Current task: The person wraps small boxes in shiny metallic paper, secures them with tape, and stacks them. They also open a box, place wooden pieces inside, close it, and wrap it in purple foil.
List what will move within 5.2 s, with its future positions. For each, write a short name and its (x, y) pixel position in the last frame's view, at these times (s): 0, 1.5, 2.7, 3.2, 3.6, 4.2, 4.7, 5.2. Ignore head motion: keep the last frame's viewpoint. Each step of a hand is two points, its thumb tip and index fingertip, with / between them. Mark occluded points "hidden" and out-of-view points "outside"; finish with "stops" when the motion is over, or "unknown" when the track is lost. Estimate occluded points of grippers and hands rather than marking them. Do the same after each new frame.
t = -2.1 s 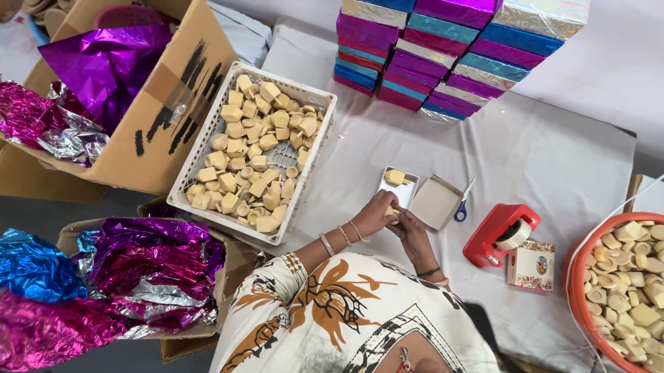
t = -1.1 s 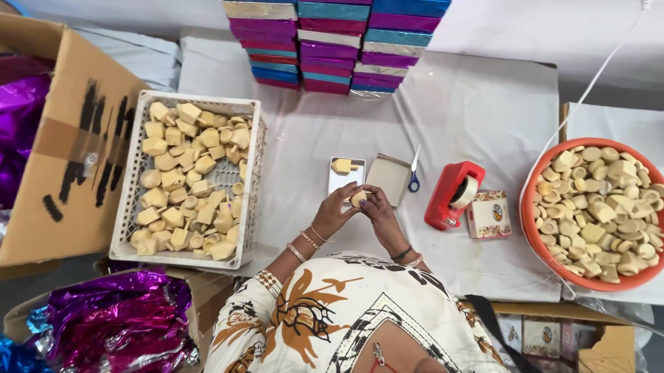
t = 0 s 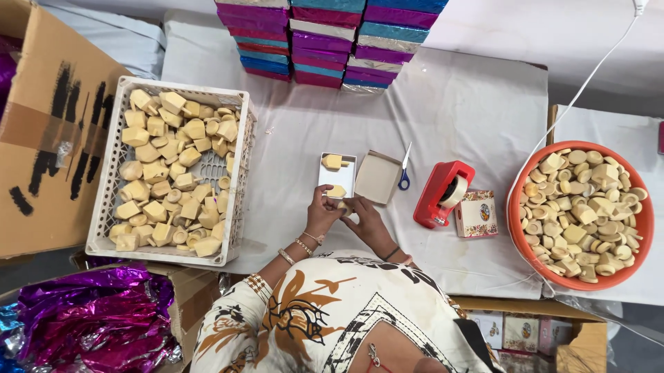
floral printed box lid: (378, 177) (378, 177) (351, 177) (343, 180) (345, 180) (345, 173) (345, 165) (347, 159)
small wooden piece: (343, 206) (340, 176) hidden hidden hidden hidden hidden hidden
left hand: (345, 209)/(333, 187) (316, 201)/(308, 192) (334, 190)/(327, 167) (329, 183)/(327, 159) (327, 188)/(328, 165) (334, 179)/(332, 157) (249, 196)/(250, 189) outside
right hand: (342, 220)/(345, 200) (342, 183)/(341, 164) (359, 198)/(357, 183) (360, 195)/(364, 185) (354, 203)/(362, 185) (357, 194)/(366, 171) (361, 178)/(372, 161) (368, 170)/(374, 158)

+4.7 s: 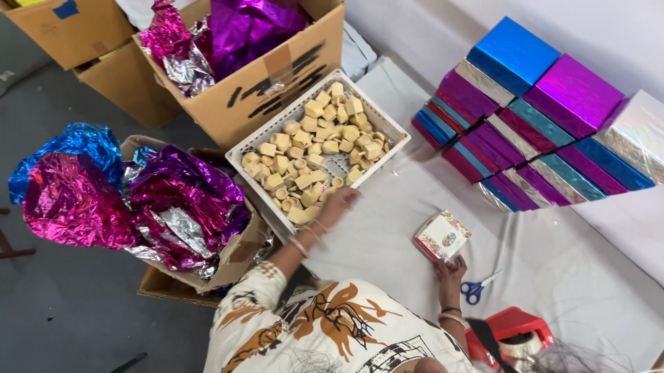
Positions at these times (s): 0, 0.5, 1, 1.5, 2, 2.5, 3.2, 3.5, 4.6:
purple and silver foil sheet: (190, 73) (195, 67) (209, 59) (215, 53) (354, 166) (427, 243) (429, 265) (426, 262) (426, 261)
left hand: (355, 200)/(360, 196) (192, 84)/(189, 67) (206, 81)/(213, 75) (208, 34)/(202, 26) (382, 217)/(391, 211) (404, 289)/(413, 294) (412, 252)/(425, 242) (406, 241)/(421, 239) (411, 224)/(419, 225)
right hand: (442, 259)/(459, 255) (449, 259)/(460, 253) (454, 269)/(460, 265) (463, 265)/(468, 262) (398, 209)/(399, 187) (444, 265)/(453, 253) (451, 285)/(451, 275) (452, 288)/(453, 284) (434, 314)/(442, 316)

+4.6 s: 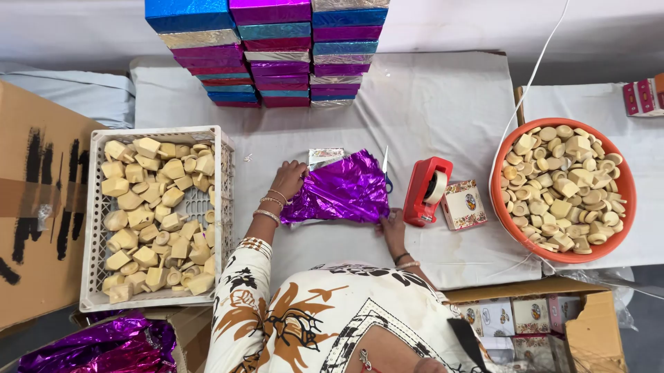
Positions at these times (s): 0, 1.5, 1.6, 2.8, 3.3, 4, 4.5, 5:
floral printed box lid: (326, 159) (326, 159) (326, 159) (326, 159) (326, 159) (330, 158) (361, 130) (371, 119)
purple and silver foil sheet: (338, 191) (279, 185) (278, 184) (328, 183) (326, 196) (321, 196) (323, 183) (326, 178)
left hand: (300, 179)/(306, 174) (310, 182)/(317, 164) (313, 183)/(314, 167) (330, 221)/(322, 222) (345, 209)/(343, 183) (343, 213)/(343, 186) (344, 199)/(335, 170) (350, 192)/(335, 167)
right hand: (382, 215)/(388, 210) (319, 192)/(322, 175) (316, 187)/(319, 184) (374, 207)/(372, 204) (387, 198)/(383, 197) (329, 157)/(340, 149) (373, 122)/(375, 117) (389, 116)/(392, 109)

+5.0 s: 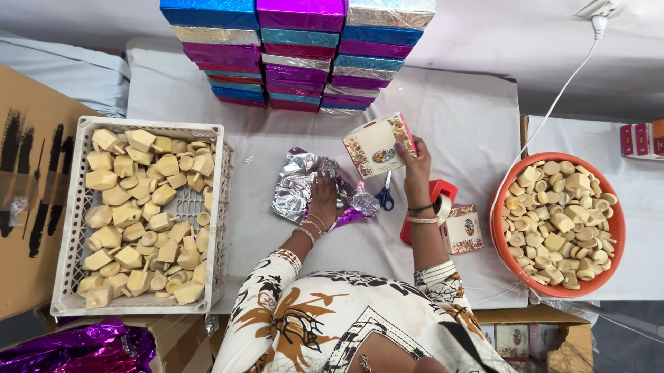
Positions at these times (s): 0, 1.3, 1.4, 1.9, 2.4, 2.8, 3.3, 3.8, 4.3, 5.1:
white cardboard box base: hidden (339, 177) (338, 182) (337, 194) stops
floral printed box lid: (380, 145) (339, 185) (338, 192) (335, 201) stops
purple and silver foil sheet: (322, 191) (332, 194) (332, 195) (335, 196) (337, 194) (338, 193) (332, 196) (336, 192) (333, 193) (332, 196)
left hand: (345, 208)/(332, 180) (331, 234)/(340, 225) (330, 235)/(341, 227) (328, 247)/(336, 242) (320, 223)/(312, 212) (316, 223)/(313, 221) (309, 233)/(308, 232) (297, 218)/(278, 207) (300, 217)/(299, 211) (279, 232)/(267, 227)
right hand: (399, 143)/(401, 135) (348, 193)/(345, 176) (347, 203)/(343, 188) (345, 221)/(341, 203) (353, 219)/(361, 201) (363, 225)/(368, 224) (360, 230)/(366, 226) (351, 229)/(357, 223) (350, 224)/(345, 217) (346, 230)/(342, 214)

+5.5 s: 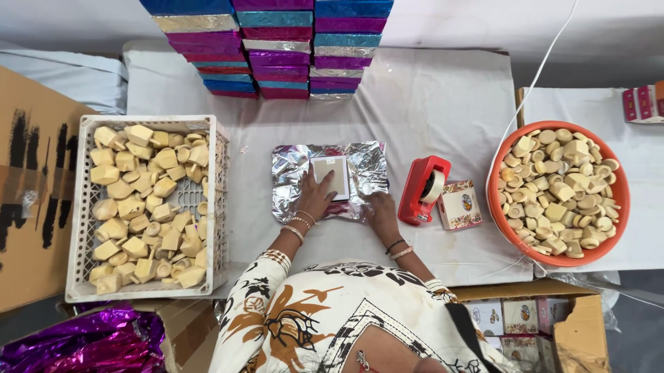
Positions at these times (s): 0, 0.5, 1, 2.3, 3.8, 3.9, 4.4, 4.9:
purple and silver foil sheet: (330, 182) (330, 182) (317, 180) (316, 173) stops
left hand: (335, 194)/(332, 172) (338, 200)/(333, 172) (341, 206)/(331, 169) (329, 181)/(326, 168) stops
right hand: (364, 208)/(364, 196) (376, 194)/(393, 178) (349, 190)/(351, 174) (342, 211)/(349, 202) (353, 212)/(357, 211) (353, 215)/(356, 214) (352, 216)/(356, 215) (355, 195)/(355, 187)

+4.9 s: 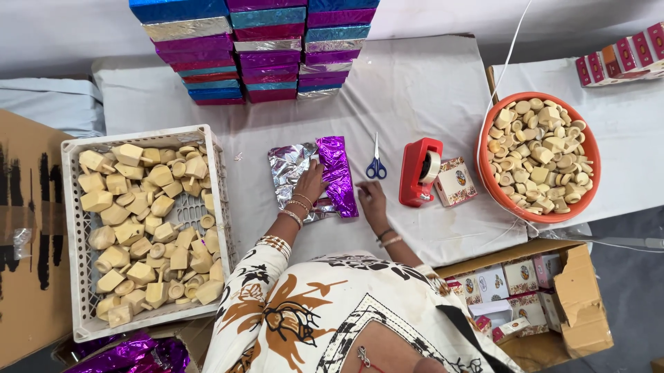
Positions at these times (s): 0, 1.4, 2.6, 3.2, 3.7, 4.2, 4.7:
left hand: (328, 183)/(322, 168) (332, 183)/(325, 160) (339, 183)/(326, 155) (344, 189)/(324, 154) (345, 193)/(324, 152) stops
right hand: (358, 191)/(357, 183) (326, 152)/(322, 145) (349, 207)/(343, 189) (341, 213)/(344, 190) (342, 216)/(349, 194) (402, 208)/(405, 202) (426, 195)/(425, 194)

